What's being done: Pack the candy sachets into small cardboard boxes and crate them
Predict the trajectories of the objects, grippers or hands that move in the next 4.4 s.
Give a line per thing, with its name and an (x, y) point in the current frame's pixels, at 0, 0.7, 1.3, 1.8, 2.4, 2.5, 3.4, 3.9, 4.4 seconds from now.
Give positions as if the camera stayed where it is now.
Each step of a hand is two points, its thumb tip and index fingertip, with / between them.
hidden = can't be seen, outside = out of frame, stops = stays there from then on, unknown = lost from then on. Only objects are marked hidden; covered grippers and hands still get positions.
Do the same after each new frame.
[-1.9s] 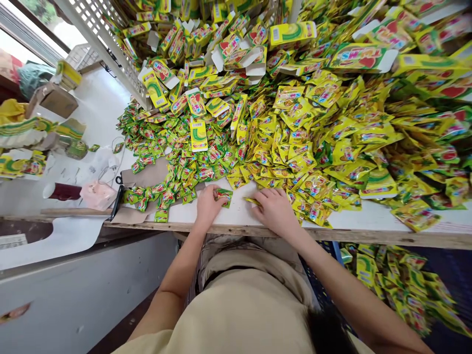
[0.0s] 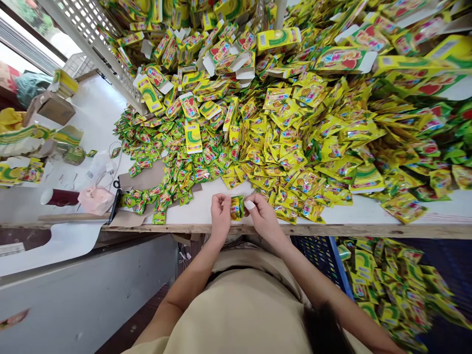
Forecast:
small yellow-green candy box: (193, 137) (193, 137) (190, 130) (231, 192) (233, 199) (235, 198) (237, 207) stops
bunch of yellow and green candy sachets: (237, 207) (232, 202) (245, 206) (273, 195) (255, 187) (252, 179) (235, 193) stops
left hand: (228, 195)/(227, 199) (224, 193)/(220, 191) (201, 137)/(183, 130) (232, 190)/(232, 188) (242, 210)/(229, 188) (242, 209)/(230, 186) (249, 209)/(241, 195) (251, 207)/(242, 199) (250, 211)/(245, 201)
right hand: (245, 201)/(247, 207) (232, 207)/(234, 201) (241, 205)/(241, 199) (267, 195)/(269, 190) (252, 186)/(256, 179) (249, 181)/(253, 173) (241, 190)/(233, 188) (247, 188)/(236, 192) (250, 195)/(237, 195)

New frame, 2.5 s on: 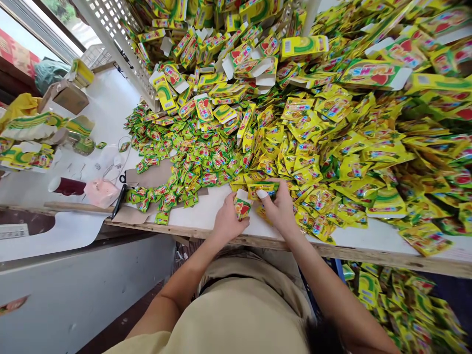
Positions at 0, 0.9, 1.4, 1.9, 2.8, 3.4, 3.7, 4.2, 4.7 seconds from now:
small yellow-green candy box: (242, 206) (244, 217) (246, 217) (245, 219) (246, 225) (244, 219) (245, 218) (246, 222) (245, 224)
bunch of yellow and green candy sachets: (263, 189) (243, 201) (245, 203) (244, 203) (244, 212) hidden hidden hidden hidden
left hand: (248, 218)/(238, 193) (257, 220)/(249, 204) (259, 219)/(250, 208) (257, 223)/(252, 210) (256, 222)/(253, 215) (254, 224)/(250, 212) (254, 226)/(250, 212) (243, 210)/(251, 208) (242, 215)/(239, 209)
right hand: (259, 191)/(264, 183) (250, 199)/(242, 196) (257, 198)/(245, 201) (259, 206)/(245, 204) (258, 213)/(243, 210) (262, 207)/(256, 198) (253, 204)/(252, 210) (239, 209)/(242, 206) (252, 214)/(241, 209)

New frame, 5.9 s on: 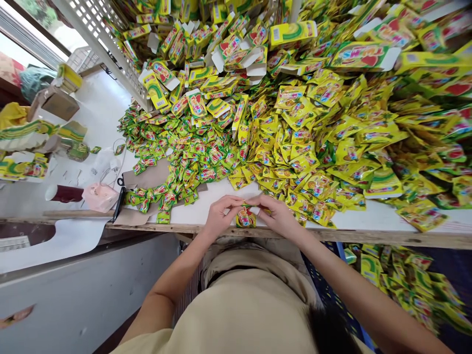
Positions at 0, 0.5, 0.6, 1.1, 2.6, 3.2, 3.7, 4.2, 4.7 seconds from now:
small yellow-green candy box: (239, 113) (239, 113) (239, 113) (239, 113) (239, 113) (235, 112) (231, 202) (236, 195) (238, 197)
bunch of yellow and green candy sachets: hidden hidden hidden (234, 172) (238, 190) (248, 195) (272, 192) (257, 179) (248, 186)
left hand: (242, 209)/(244, 207) (217, 184)/(215, 179) (221, 180)/(218, 172) (204, 166)/(209, 169) (238, 191)/(240, 186) (239, 117)/(230, 108) (218, 194)/(228, 198) (241, 206)/(228, 183) (241, 209)/(236, 184)
right hand: (254, 209)/(245, 207) (369, 252)/(369, 246) (340, 239)/(332, 234) (242, 183)/(235, 181) (245, 195)/(248, 180) (249, 193)/(251, 192) (276, 187)/(275, 184) (258, 180)/(262, 172) (256, 187)/(247, 182)

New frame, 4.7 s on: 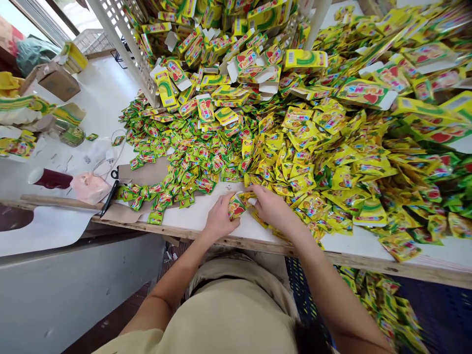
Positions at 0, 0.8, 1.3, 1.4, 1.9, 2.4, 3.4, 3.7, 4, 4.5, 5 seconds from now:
small yellow-green candy box: (235, 206) (241, 215) (246, 217) (244, 215) (241, 222) (242, 224) (243, 225) (243, 225) (239, 223) (235, 226) (240, 220)
bunch of yellow and green candy sachets: (247, 197) (246, 204) (243, 205) (243, 205) (241, 206) (244, 209) (244, 214) (241, 215) hidden hidden hidden
left hand: (237, 218)/(235, 193) (247, 227)/(241, 199) (254, 227)/(243, 200) (253, 223)/(243, 200) (254, 224)/(249, 212) (257, 225)/(252, 217) (258, 227)/(255, 222) (257, 226)/(252, 218) (247, 222)/(243, 209) (229, 207)/(243, 202) (238, 204)/(248, 199)
right hand: (255, 199)/(246, 193) (251, 201)/(244, 200) (238, 193)/(239, 193) (237, 196)/(237, 194) (246, 203)/(233, 199) (254, 200)/(251, 197) (259, 210)/(243, 209) (258, 215)/(242, 211) (250, 211)/(249, 206) (238, 215)/(237, 210) (242, 209)/(239, 204)

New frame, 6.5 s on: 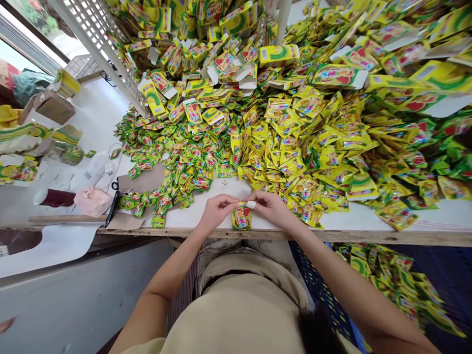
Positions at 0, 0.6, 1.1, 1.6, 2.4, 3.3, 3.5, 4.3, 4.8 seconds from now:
small yellow-green candy box: (242, 216) (273, 217) hidden hidden hidden hidden hidden hidden hidden
small yellow-green candy box: (213, 116) (213, 116) (213, 116) (213, 116) (213, 116) (213, 116) (213, 116) (217, 171) (226, 195)
bunch of yellow and green candy sachets: hidden hidden (263, 206) (260, 208) (239, 201) (241, 202) (246, 201) (250, 210) (255, 210)
left hand: (240, 206)/(239, 204) (231, 202)/(231, 192) (214, 192)/(213, 181) (230, 201)/(222, 187) (228, 193)/(231, 187) (231, 198)/(237, 195) (223, 162)/(219, 152) (211, 186)/(212, 169) (234, 203)/(223, 183)
right hand: (245, 205)/(245, 206) (284, 207)/(275, 205) (285, 220)/(276, 210) (271, 206)/(261, 202) (241, 204)/(248, 204) (235, 207)/(240, 200) (240, 208)/(243, 203) (249, 209)/(245, 206) (254, 207)/(251, 201)

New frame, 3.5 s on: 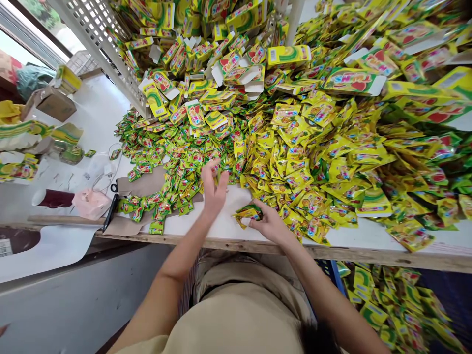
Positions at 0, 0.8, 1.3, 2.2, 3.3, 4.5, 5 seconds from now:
small yellow-green candy box: (216, 120) (219, 179) (228, 204) (229, 211) (235, 213) (235, 222) (237, 223)
bunch of yellow and green candy sachets: (249, 213) (252, 222) (257, 223) (245, 221) (240, 206) (237, 214) (238, 215)
left hand: (225, 173)/(221, 161) (212, 194)/(214, 177) (235, 213)/(225, 191) (233, 222)/(234, 201) (238, 220)/(232, 201) (249, 236)/(244, 225) (252, 233)/(244, 227)
right hand: (242, 220)/(245, 214) (251, 221)/(247, 217) (256, 220)/(254, 212) (245, 222)/(239, 213) (252, 207)/(239, 202) (248, 211)/(237, 209) (250, 212)/(235, 215)

